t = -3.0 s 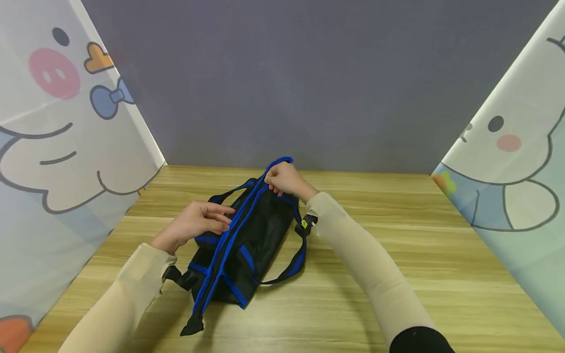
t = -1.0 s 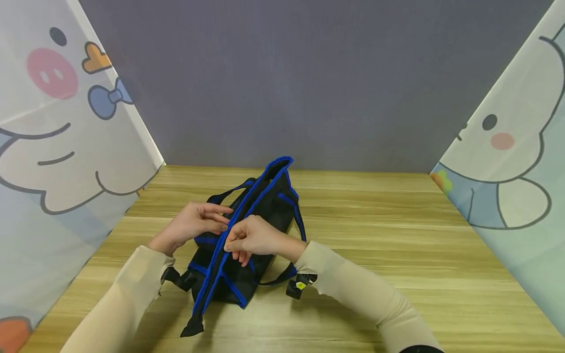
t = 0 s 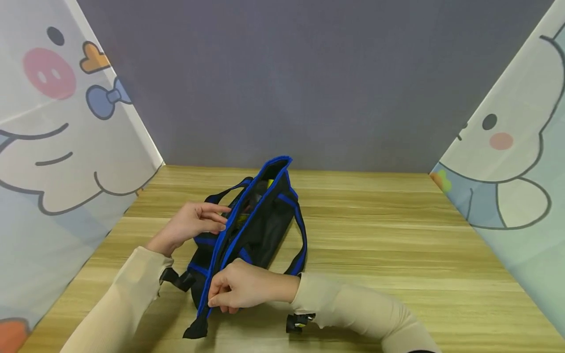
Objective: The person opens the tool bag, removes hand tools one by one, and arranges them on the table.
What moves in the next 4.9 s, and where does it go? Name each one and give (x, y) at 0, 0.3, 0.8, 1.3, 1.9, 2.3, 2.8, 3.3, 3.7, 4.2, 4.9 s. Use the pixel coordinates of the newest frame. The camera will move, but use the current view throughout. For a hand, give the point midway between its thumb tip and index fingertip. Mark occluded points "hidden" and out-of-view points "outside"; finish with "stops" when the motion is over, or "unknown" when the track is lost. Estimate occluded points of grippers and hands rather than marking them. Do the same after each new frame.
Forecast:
left hand: (221, 220) (221, 222) (213, 251) (193, 243) (182, 244) stops
right hand: (206, 312) (206, 315) (239, 235) (268, 244) (290, 264) (297, 273) (292, 273) (269, 238) (252, 210) (252, 229) (248, 223)

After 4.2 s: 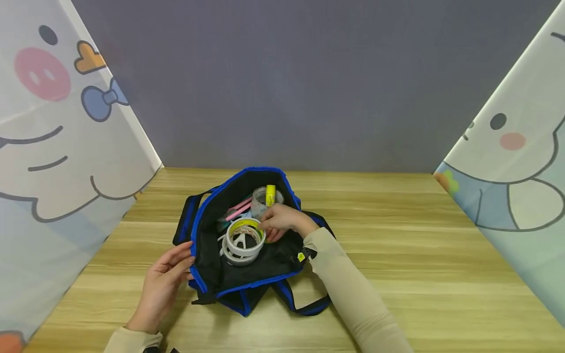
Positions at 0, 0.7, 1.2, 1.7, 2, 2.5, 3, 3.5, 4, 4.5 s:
white tape roll with yellow core: (245, 235) (241, 234) (244, 225) (266, 202) (292, 190) (320, 180) (333, 186) (336, 198) stops
right hand: (255, 234) (251, 227) (255, 217) (281, 196) (307, 187) (334, 180) (346, 189) (348, 199) (351, 203) (354, 191)

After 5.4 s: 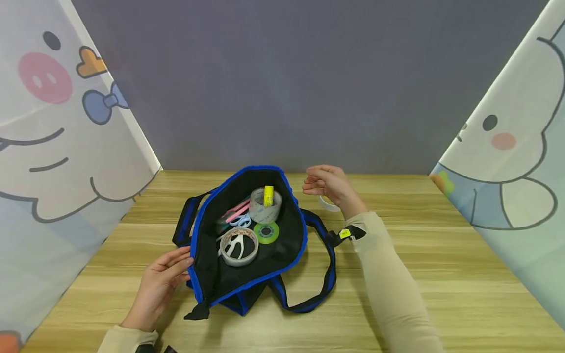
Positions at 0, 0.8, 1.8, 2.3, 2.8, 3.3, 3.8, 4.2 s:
white tape roll with red-printed core: (238, 246) (238, 246) (238, 246) (238, 246) (239, 242) (240, 239) (243, 221) (249, 209)
right hand: (306, 171) (249, 200) (247, 239) (248, 242) (249, 236) (248, 228) (253, 212) (261, 200)

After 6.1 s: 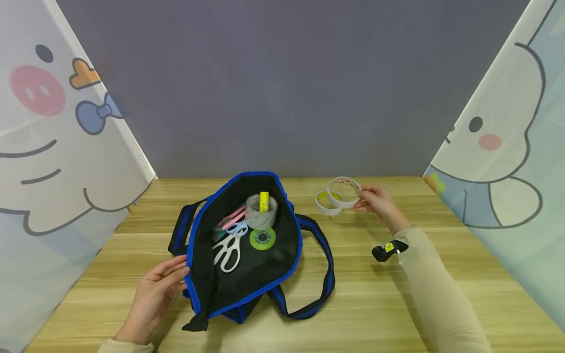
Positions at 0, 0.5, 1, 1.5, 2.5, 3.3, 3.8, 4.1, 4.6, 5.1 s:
white tape roll with red-printed core: (344, 192) (358, 193) (361, 200) stops
right hand: (362, 190) (374, 196) (379, 201) (376, 204) (352, 190) (285, 183) (252, 197) (262, 199) (269, 201) (269, 208)

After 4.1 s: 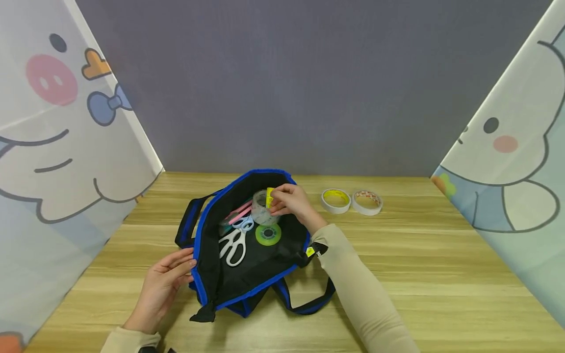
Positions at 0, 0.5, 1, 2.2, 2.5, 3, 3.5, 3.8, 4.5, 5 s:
wide clear tape roll: (266, 208) (267, 207) (267, 207) (257, 217) (256, 213) (257, 207) (259, 204) (267, 197) (305, 183) (331, 182)
yellow glue stick: (269, 197) (269, 197) (269, 197) (257, 206) (253, 207) (264, 216) (276, 227) stops
right hand: (269, 195) (276, 197) (275, 204) (269, 208) (269, 205) (269, 199) (271, 195) (280, 188) (321, 177) (348, 178)

